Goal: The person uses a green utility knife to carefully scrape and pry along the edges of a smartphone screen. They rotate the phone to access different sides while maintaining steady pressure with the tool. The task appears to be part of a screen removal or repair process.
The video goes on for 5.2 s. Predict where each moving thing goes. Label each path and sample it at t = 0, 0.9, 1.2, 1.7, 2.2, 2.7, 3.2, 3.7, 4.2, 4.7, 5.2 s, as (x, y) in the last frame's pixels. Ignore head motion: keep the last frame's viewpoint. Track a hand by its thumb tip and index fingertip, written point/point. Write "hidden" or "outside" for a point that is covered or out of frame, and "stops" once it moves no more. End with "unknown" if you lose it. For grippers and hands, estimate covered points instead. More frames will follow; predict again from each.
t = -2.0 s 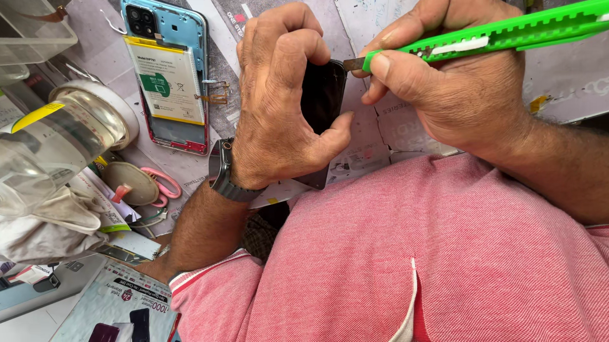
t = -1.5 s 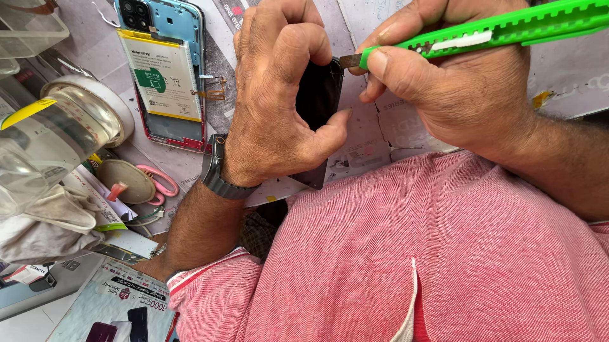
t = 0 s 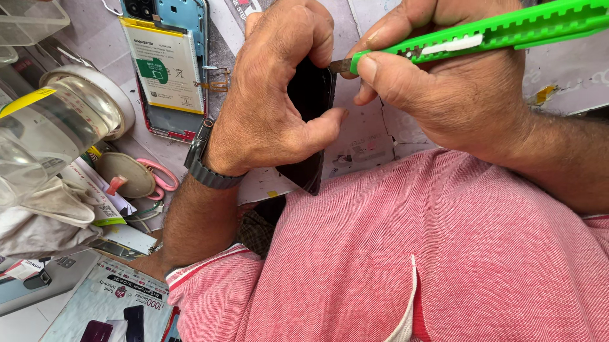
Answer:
black smartphone screen: (309, 114) (303, 116) (303, 113) (307, 111) (313, 102) (299, 106) (307, 116) (308, 102) (304, 92) (301, 85) (299, 85)
green utility knife: (487, 34) (490, 36) (481, 44) (477, 63) (445, 25) (417, 36) (518, 20) (511, 34) (499, 44) (489, 52) (483, 63)
left hand: (334, 111)/(307, 67) (328, 112)/(298, 67) (328, 106)/(301, 64) (333, 97)/(302, 67) (332, 96)/(305, 45) (322, 115)/(265, 77) (301, 73)/(289, 53) (287, 65)/(277, 45) (281, 58)/(273, 37) (269, 47)/(264, 28) (263, 44)/(258, 20)
right hand: (369, 59)/(369, 50) (374, 59)/(381, 48) (362, 60)/(368, 50) (363, 60)/(374, 59) (356, 45)/(353, 33) (353, 45)/(351, 54) (389, 38)/(384, 41) (385, 38)/(391, 34) (383, 40)/(388, 37) (372, 50)/(385, 43) (373, 59)/(386, 51)

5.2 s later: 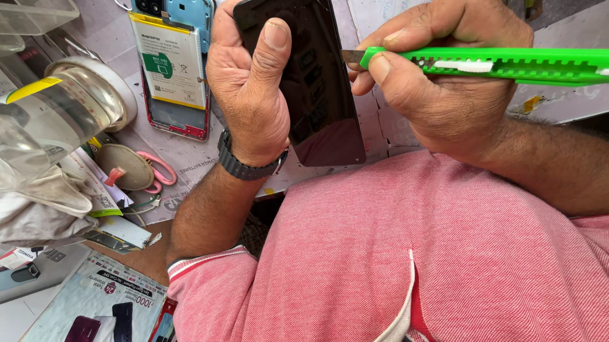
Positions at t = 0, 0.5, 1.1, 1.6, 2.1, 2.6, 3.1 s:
black smartphone screen: (309, 78) (310, 76) (307, 78) (295, 82) stops
green utility knife: (495, 64) (486, 72) (482, 81) (484, 59) (474, 48) (465, 55) (467, 61)
left hand: (276, 35)/(270, 10) (275, 32)/outside (267, 33)/(259, 13) (213, 30)/(304, 17) (221, 20)/(292, 36) (213, 22)/(282, 41) (212, 18)/(278, 30)
right hand: (386, 55)/(400, 48) (385, 65)/(397, 61) (380, 73)/(393, 67) (380, 76)/(392, 72) (377, 70)/(380, 69) (374, 78)/(380, 78) (375, 80)/(381, 77)

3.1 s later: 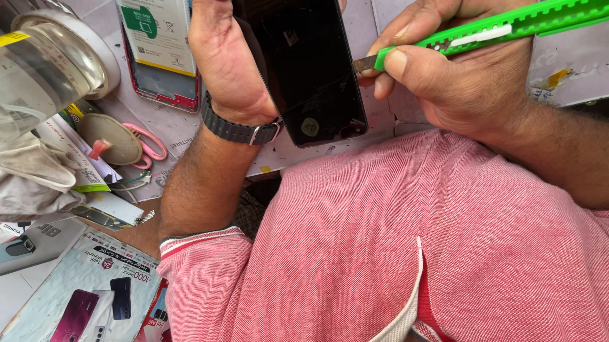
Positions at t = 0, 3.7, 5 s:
black smartphone screen: (300, 53) hidden (315, 4)
green utility knife: (504, 28) (577, 61) (492, 121)
right hand: (394, 51)/(401, 46) (433, 78)/(461, 64) (390, 101)/(417, 90)

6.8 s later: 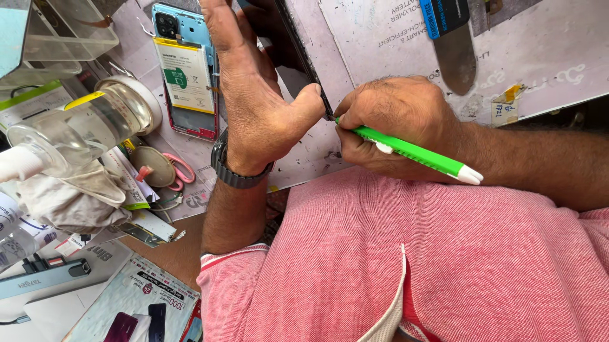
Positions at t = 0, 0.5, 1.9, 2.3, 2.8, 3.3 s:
black smartphone screen: (289, 48) (287, 49) (243, 51) (249, 54) (261, 60) (259, 60)
green utility knife: (407, 150) (418, 143) (425, 83) (319, 58) stops
blue-handled metal pry tool: (449, 32) (449, 32) (449, 32) (417, 34) (414, 32) (338, 106)
left hand: (311, 85)/outside (308, 83)/outside (260, 60)/(204, 17) (267, 75)/(189, 11) (270, 66)/(235, 42) (272, 66)/(238, 54)
right hand: (342, 127)/(352, 121) (343, 121)/(355, 116) (350, 119)/(358, 74) (387, 78)/(418, 18) (425, 55)/(447, 35) (336, 96)/(376, 114)

